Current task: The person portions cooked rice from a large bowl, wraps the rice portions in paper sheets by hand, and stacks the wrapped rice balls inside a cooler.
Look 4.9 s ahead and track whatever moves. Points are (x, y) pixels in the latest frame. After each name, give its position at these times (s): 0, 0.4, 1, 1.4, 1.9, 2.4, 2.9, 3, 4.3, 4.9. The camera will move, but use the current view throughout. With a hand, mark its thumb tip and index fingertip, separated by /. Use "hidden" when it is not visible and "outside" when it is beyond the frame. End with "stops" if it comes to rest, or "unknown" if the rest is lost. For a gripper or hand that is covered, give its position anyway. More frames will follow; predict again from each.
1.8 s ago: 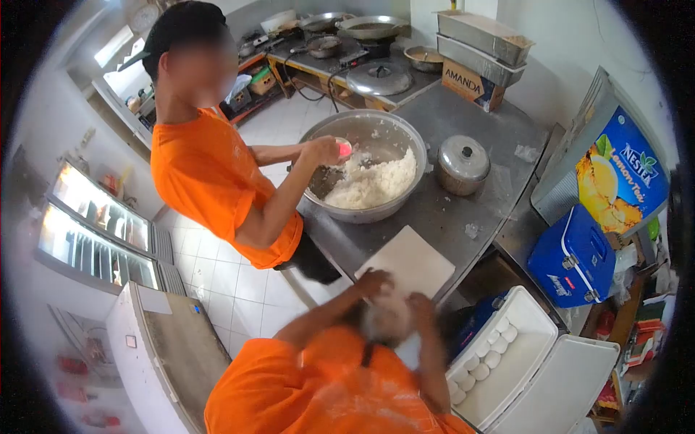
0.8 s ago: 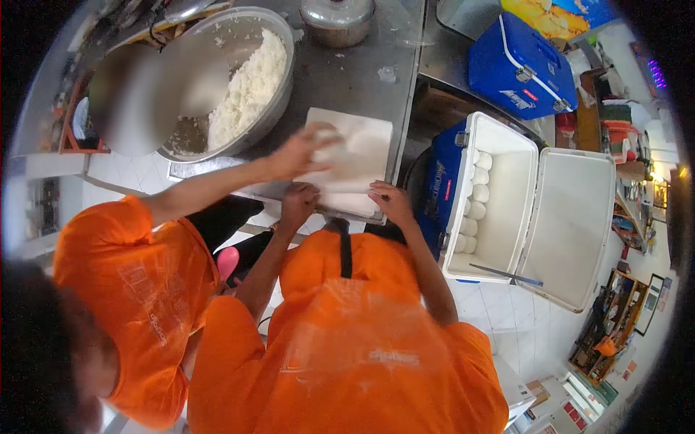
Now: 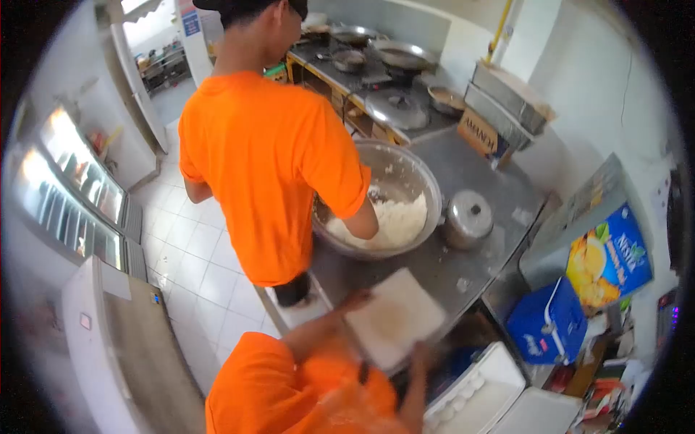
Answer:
white paper sheet wrapping a rice portion: (391, 317) (396, 318) (400, 314) (393, 318) (400, 312) (397, 317) (390, 333) (411, 339) (416, 428) hidden
left hand: (376, 302)/(372, 301) (390, 343)/(402, 324) (392, 332)/(402, 323) (375, 315)/(382, 303) (386, 303)/(388, 295) (387, 311)/(388, 308) (382, 331)/(391, 330) (404, 337)/(410, 334) (412, 337)/(413, 333) (375, 322)/(375, 318)
right hand: (415, 337)/(413, 338) (419, 348)/(412, 350) (415, 297)/(419, 291) (392, 333)/(393, 326) (412, 326)/(418, 324) (406, 326)/(406, 322) (405, 340)/(405, 331) (423, 348)/(425, 339) (413, 417)/(420, 414) (420, 348)/(430, 342)

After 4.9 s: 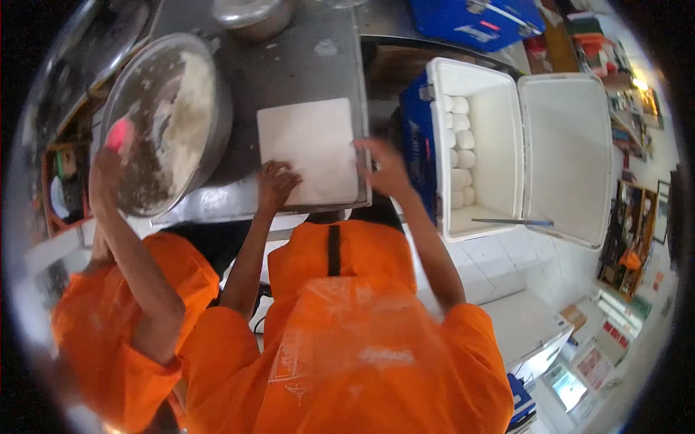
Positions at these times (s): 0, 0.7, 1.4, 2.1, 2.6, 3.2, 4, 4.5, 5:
left hand: (299, 182)/(294, 178) (293, 179)/(292, 174) (280, 200)/(281, 185) (313, 168)/(316, 150) (271, 168)/(272, 168) (324, 184)/(314, 158) (273, 177)/(268, 161) (286, 143)/(279, 135) (290, 166)/(289, 162)
right hand: (358, 162)/(359, 145) (328, 187)/(326, 175) (347, 187)/(342, 182) (345, 182)/(345, 179) (341, 155)/(346, 155) (344, 138)/(345, 142) (324, 172)/(316, 165) (327, 146)/(331, 141) (328, 157)/(324, 151)

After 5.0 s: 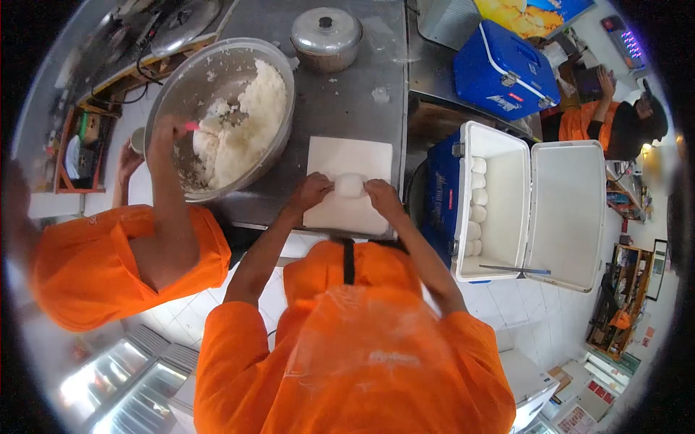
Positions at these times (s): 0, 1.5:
white paper sheet wrapping a rice portion: (349, 186) (383, 164)
left hand: (331, 191)/(331, 187) (374, 145)/(375, 150)
right hand: (367, 190)/(364, 184) (401, 153)/(408, 149)

